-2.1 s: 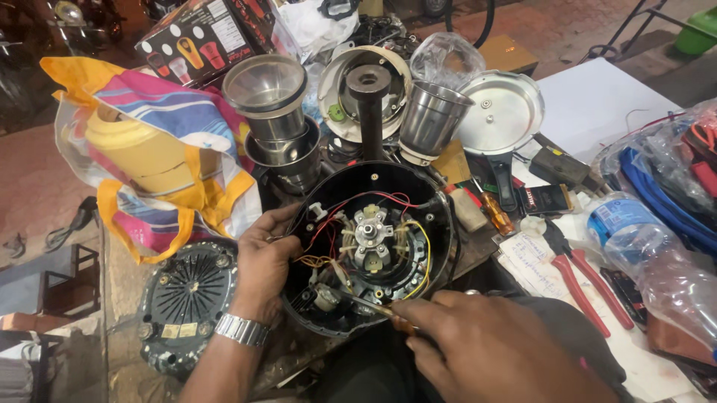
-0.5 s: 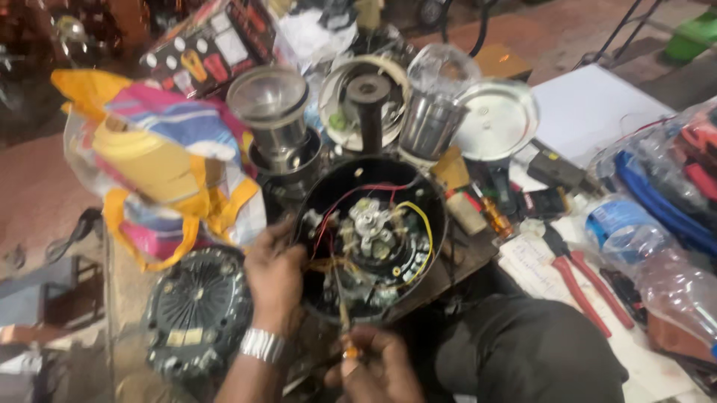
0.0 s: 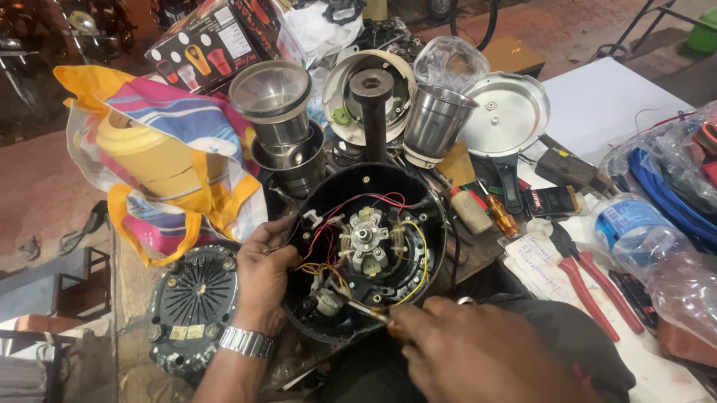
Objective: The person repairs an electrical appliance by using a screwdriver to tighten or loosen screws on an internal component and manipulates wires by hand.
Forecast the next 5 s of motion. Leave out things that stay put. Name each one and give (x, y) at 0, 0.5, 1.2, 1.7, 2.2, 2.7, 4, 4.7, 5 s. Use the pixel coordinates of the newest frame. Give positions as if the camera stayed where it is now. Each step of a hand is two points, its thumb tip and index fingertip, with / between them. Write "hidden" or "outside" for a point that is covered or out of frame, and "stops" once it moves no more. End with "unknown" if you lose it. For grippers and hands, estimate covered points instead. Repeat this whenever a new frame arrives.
screwdriver with amber and black handle: (379, 317) (383, 302) (393, 319) (414, 315) (418, 306) (394, 303) (356, 300) (364, 292) (380, 294)
black mixer grinder housing with motor: (365, 249) (365, 248) (369, 249) (382, 240) (379, 242) stops
left hand: (297, 250)/(297, 217) (298, 252)/(299, 215) (296, 252)/(296, 216) (301, 272)/(297, 260) (324, 263)/(319, 258) (317, 256)/(312, 260) (311, 265)/(306, 261) (317, 269)/(314, 268) (306, 264)/(302, 260)
right hand: (413, 360)/(408, 320) (405, 330)/(388, 298) (410, 351)/(396, 305) (432, 354)/(425, 305) (446, 348)/(431, 309) (433, 350)/(415, 310) (392, 351)/(378, 315) (424, 318)/(390, 294) (423, 324)/(399, 295)

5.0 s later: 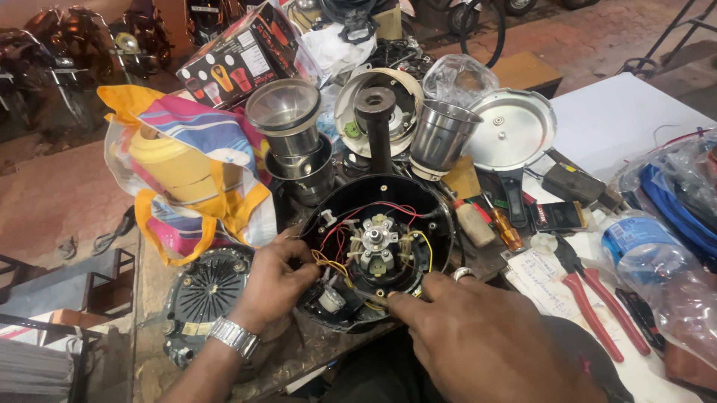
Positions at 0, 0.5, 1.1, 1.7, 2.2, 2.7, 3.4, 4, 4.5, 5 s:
screwdriver with amber and black handle: (376, 300) (385, 315) (370, 303) (305, 227) (310, 216) (311, 223) (365, 298) (390, 308) (400, 288) (390, 295)
left hand: (312, 270)/(309, 267) (310, 272)/(300, 273) (309, 278)/(302, 279) (312, 273)/(311, 267) (298, 270)/(300, 258) (297, 267)/(290, 233) (307, 267)/(311, 232) stops
right hand: (416, 330)/(395, 302) (404, 347)/(402, 315) (379, 324)/(375, 292) (307, 247)/(283, 186) (302, 238)/(300, 179) (304, 236)/(309, 187) (401, 340)/(400, 306) (402, 330)/(400, 301) (417, 306)/(405, 280) (403, 315)/(400, 289)

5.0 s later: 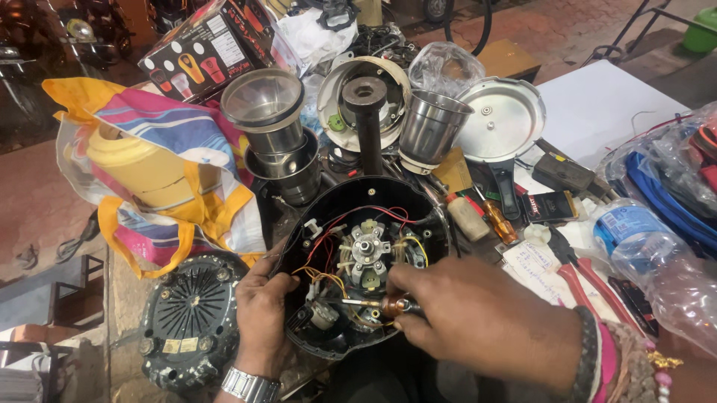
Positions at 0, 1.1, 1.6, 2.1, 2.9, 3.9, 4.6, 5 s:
screwdriver with amber and black handle: (388, 305) (358, 315) (354, 312) (359, 310) (359, 309) (360, 312) (410, 327) (411, 325)
left hand: (290, 278)/(293, 238) (291, 278)/(291, 239) (285, 237)/(280, 224) (293, 143)/(280, 145) (288, 166)/(279, 161) (315, 259)/(311, 248) (306, 249)/(298, 241) (328, 217)/(317, 218)
right hand: (403, 326)/(397, 297) (405, 353)/(378, 323) (410, 354)/(384, 315) (407, 356)/(395, 325) (406, 355)/(390, 320) (411, 360)/(397, 328) (440, 369)/(429, 319) (440, 358)/(427, 314)

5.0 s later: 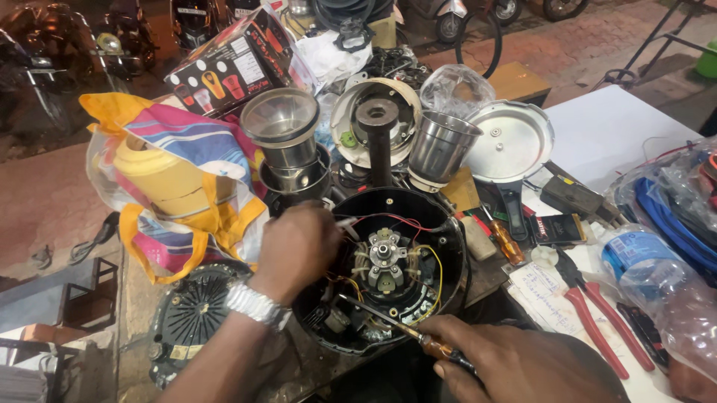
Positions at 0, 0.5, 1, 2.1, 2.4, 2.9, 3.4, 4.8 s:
screwdriver with amber and black handle: (417, 337) (414, 337) (412, 336) (409, 334) (408, 334) (407, 333) (405, 334) (557, 302)
red wire with white sleeve: (346, 229) (330, 230) (330, 232) (335, 236) (331, 234) (322, 221) (319, 232) (322, 236)
left hand: (338, 229)/(327, 229) (315, 233)/(327, 227) (313, 235)/(321, 226) (314, 259)/(309, 260) (303, 236)/(301, 228) (291, 210)/(293, 210) (303, 235)/(305, 228) (310, 236)/(303, 233)
right hand: (444, 371)/(432, 327) (435, 370)/(419, 319) (437, 373)/(420, 320) (438, 372)/(417, 319) (436, 371)/(418, 319) (433, 370)/(417, 318) (428, 370)/(410, 316) (522, 317)/(535, 267)

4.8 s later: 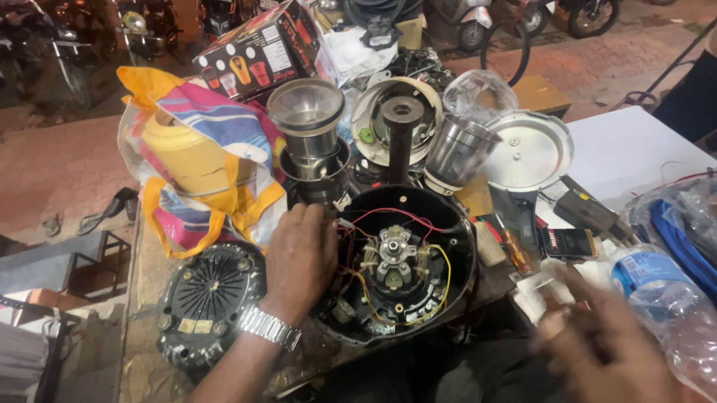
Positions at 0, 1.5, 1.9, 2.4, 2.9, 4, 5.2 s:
red wire with white sleeve: (345, 224) (338, 212) (346, 220) (346, 229) (342, 228) (343, 212) (336, 197)
left hand: (332, 223)/(325, 220) (318, 218)/(313, 204) (342, 223)/(338, 212) (314, 210)/(313, 210) (318, 216)/(315, 216) (324, 217)/(321, 214) (328, 232)/(330, 219)
right hand: (535, 321)/(550, 274) (357, 221)/(355, 212) (348, 225)/(351, 212) (366, 226)/(362, 222) (361, 222)/(360, 215) (348, 226)/(341, 203) (359, 193)/(355, 182)

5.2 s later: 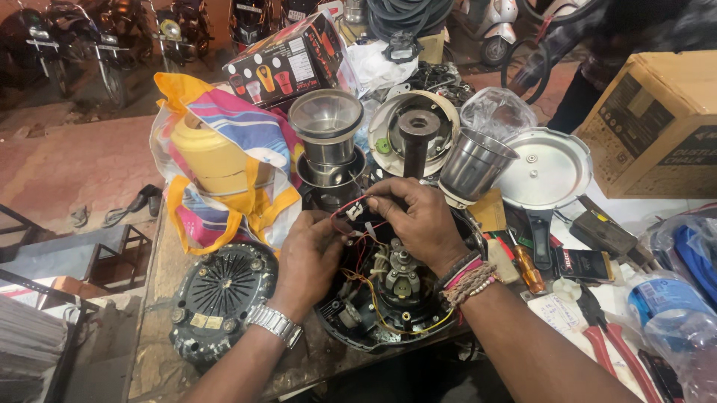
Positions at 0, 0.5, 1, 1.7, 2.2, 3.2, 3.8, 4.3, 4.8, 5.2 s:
red wire with white sleeve: (350, 206) (347, 204) (362, 210) (357, 207) (349, 212) (369, 239) (377, 235) (399, 227) stops
left hand: (340, 240)/(343, 228) (323, 221)/(323, 215) (351, 209)/(342, 192) (344, 217)/(341, 205) (343, 217)/(341, 208) (359, 263)/(359, 250) (352, 259)/(359, 242) (339, 230)/(338, 222) (334, 230)/(335, 222) (335, 228)/(337, 216)
right hand: (372, 204)/(369, 193) (371, 201)/(370, 196) (373, 218)/(371, 209) (372, 210)/(370, 207) (361, 240)/(352, 224) (362, 227)/(368, 214) (411, 209)/(411, 174) (378, 281)/(356, 257) (368, 279)/(349, 257) (360, 277)/(345, 261)

